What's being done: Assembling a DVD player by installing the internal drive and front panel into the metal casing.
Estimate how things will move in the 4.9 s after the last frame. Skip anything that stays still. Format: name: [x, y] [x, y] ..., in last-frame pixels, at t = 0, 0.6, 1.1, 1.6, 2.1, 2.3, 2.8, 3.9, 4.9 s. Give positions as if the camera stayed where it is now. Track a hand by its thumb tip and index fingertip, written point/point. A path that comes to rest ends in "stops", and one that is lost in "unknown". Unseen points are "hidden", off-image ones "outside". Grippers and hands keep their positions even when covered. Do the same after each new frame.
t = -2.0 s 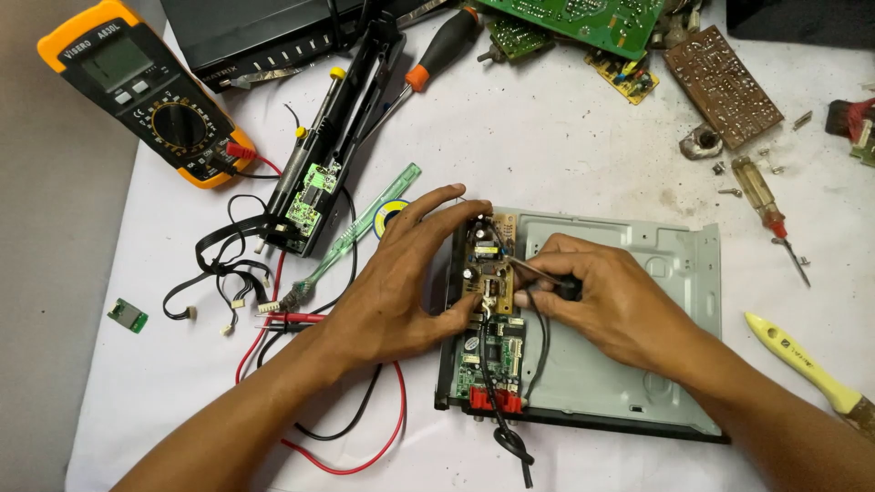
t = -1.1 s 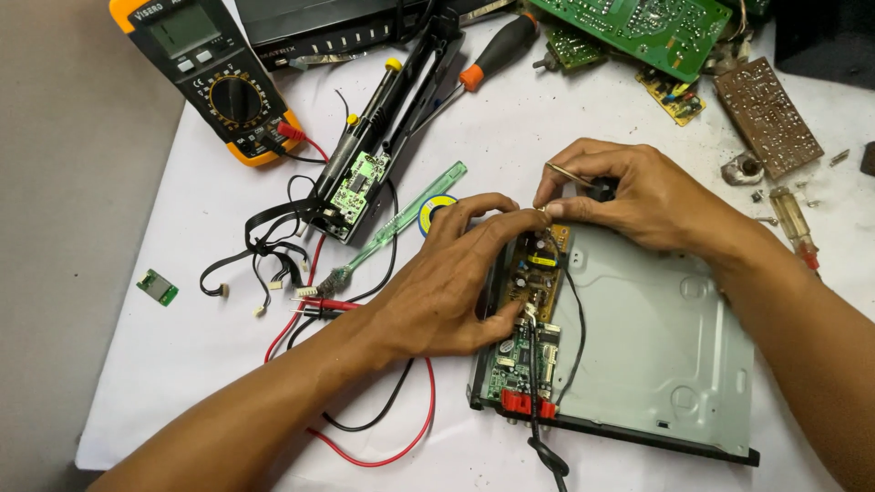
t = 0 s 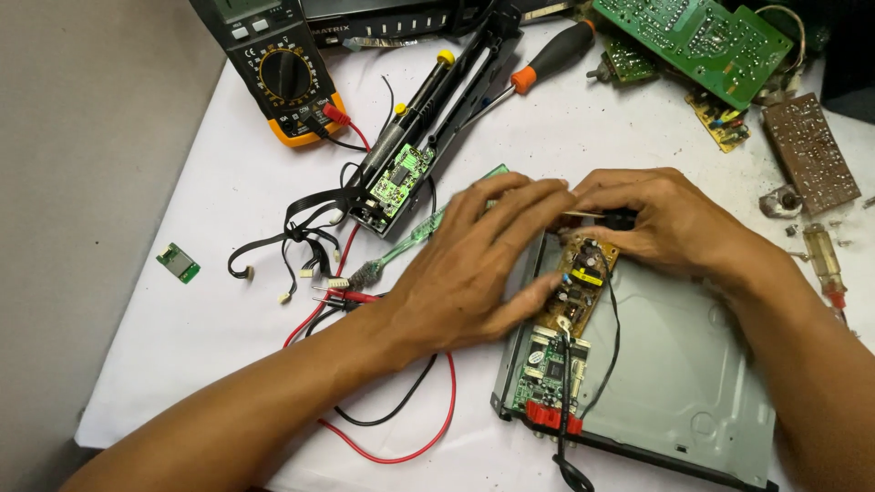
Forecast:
stubby black-handled screwdriver: [608, 217] [609, 219] [606, 218] [601, 217] [598, 209] [598, 207] [624, 214] [641, 249] hidden
left hand: [561, 279]/[569, 192] [542, 291]/[541, 212] [541, 292]/[543, 208] [535, 291]/[543, 212] [537, 288]/[543, 211] [545, 281]/[548, 200] [545, 286]/[545, 213] [554, 284]/[574, 239] [552, 289]/[554, 225]
right hand: [577, 241]/[561, 211] [575, 238]/[560, 226] [577, 243]/[558, 227] [569, 248]/[556, 226] [570, 236]/[564, 219] [571, 238]/[565, 221] [592, 236]/[586, 218] [605, 265]/[596, 247] outside/[834, 211]

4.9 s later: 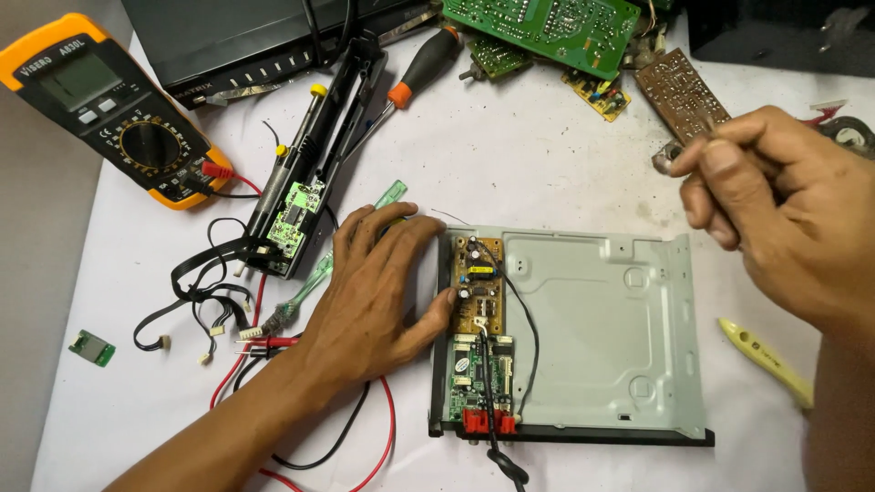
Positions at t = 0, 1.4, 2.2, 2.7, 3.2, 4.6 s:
stubby black-handled screwdriver: hidden [588, 336] [584, 334] [650, 311] [818, 220] [480, 224]
left hand: [451, 293]/[439, 231] [455, 313]/[461, 247] [454, 314]/[460, 241] [454, 314]/[461, 241] [455, 304]/[452, 226] [446, 303]/[424, 227]
right hand: [712, 140]/[682, 164] [575, 356]/[556, 323] [562, 332]/[540, 309] [602, 297]/[597, 284] [762, 220]/[785, 190] [469, 245]/[471, 226]

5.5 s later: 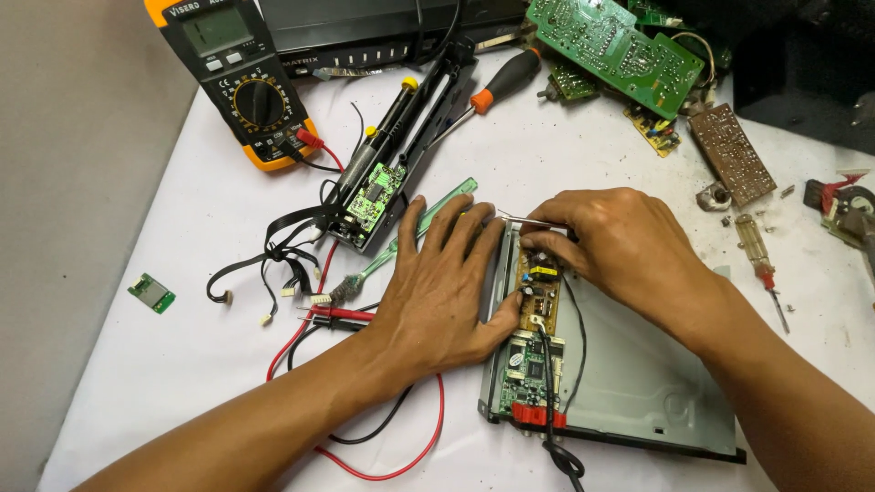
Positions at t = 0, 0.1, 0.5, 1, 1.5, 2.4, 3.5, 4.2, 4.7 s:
stubby black-handled screwdriver: [544, 225] [551, 224] [564, 218] [577, 224] [558, 222] [574, 233] hidden hidden hidden
left hand: [516, 298]/[502, 220] [515, 297]/[501, 217] [513, 293]/[503, 220] [514, 296]/[509, 220] [513, 297]/[510, 225] [514, 294]/[508, 230] [509, 295]/[510, 233] [511, 297]/[512, 237] [511, 295]/[512, 241]
right hand: [526, 242]/[534, 226] [529, 242]/[533, 223] [527, 245]/[537, 241] [540, 244]/[549, 242] [546, 246]/[551, 235] [571, 252]/[574, 239] [520, 244]/[558, 229] [552, 253]/[556, 231] [531, 240]/[573, 225]

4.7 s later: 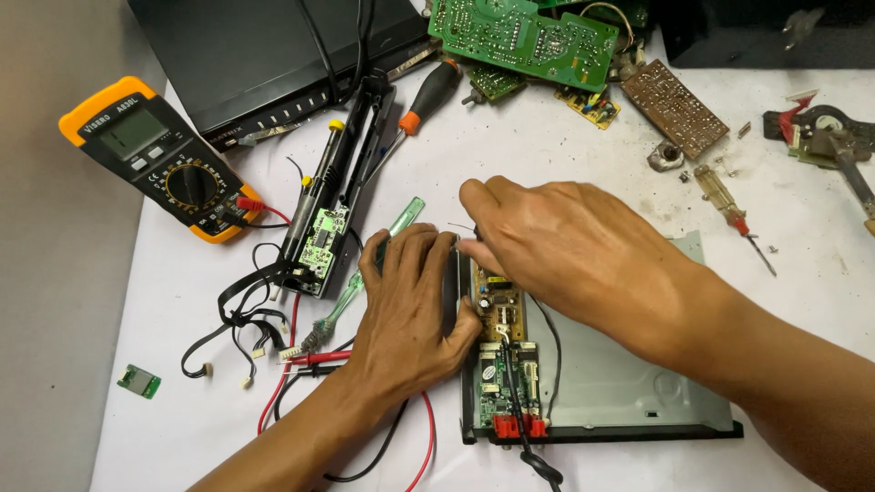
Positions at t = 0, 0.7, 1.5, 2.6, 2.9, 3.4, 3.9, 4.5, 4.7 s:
right hand: [466, 249]/[500, 226] [458, 247]/[497, 225] [489, 250]/[482, 230] [451, 254]/[487, 224] [449, 251]/[488, 216] [475, 257]/[476, 240] [462, 262]/[487, 237] [472, 238]/[483, 232] [454, 241]/[490, 232]

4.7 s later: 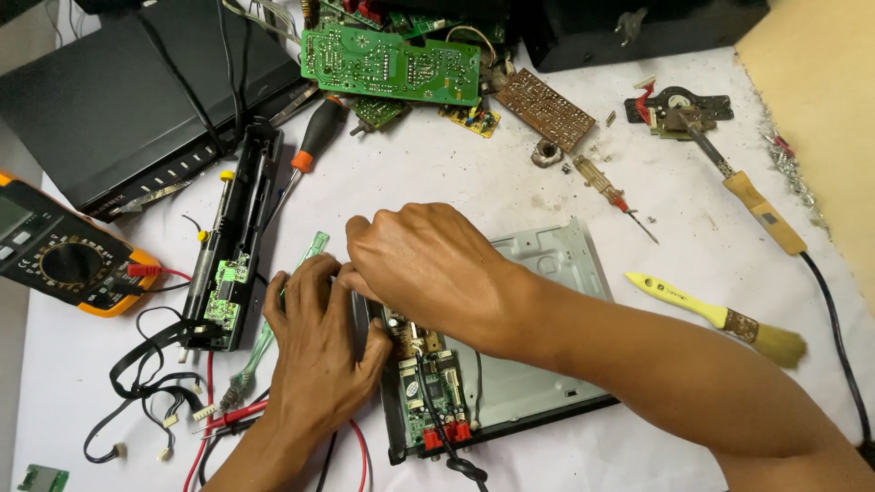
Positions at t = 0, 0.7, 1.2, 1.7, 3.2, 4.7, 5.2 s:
stubby black-handled screwdriver: hidden hidden hidden [612, 111] [647, 223] [625, 209] [630, 217]
clear tester screwdriver with red collar: [610, 193] [610, 193] [610, 193] [610, 193] [621, 236] hidden hidden
left hand: [374, 326]/[359, 283] [377, 327]/[356, 268] [372, 329]/[357, 278] [374, 320]/[353, 255] [416, 362]/[430, 333] unknown
right hand: [349, 271]/[382, 256] [394, 275]/[358, 262] [360, 291]/[395, 261] [608, 136]/[598, 115] [629, 250]/[635, 235] [614, 219]/[606, 214] [616, 225]/[609, 219]

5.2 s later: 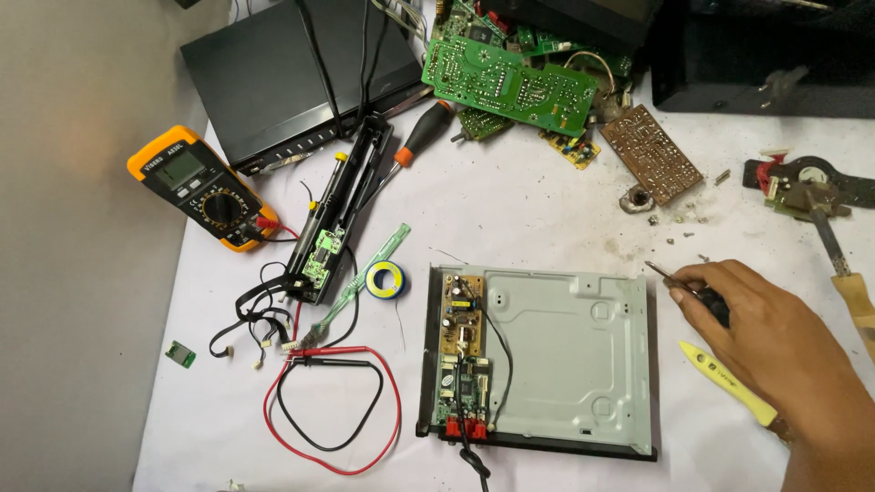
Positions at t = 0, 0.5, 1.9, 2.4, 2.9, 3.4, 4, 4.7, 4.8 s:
stubby black-handled screwdriver: [699, 294] [687, 330] [704, 333] [704, 333] [704, 333] [704, 333] [704, 333] hidden hidden
black DVD drive mechanism: [574, 19] [574, 19] [574, 19] outside outside [567, 261] [564, 293] [592, 327] [593, 315]
right hand: [682, 296]/[678, 286] [672, 341]/[685, 315] [658, 208]/[663, 179] [580, 22]/outside [576, 99]/[589, 41] [582, 352]/[567, 324] [569, 413]/[559, 361] [646, 263]/[643, 249] [653, 256]/[651, 242]

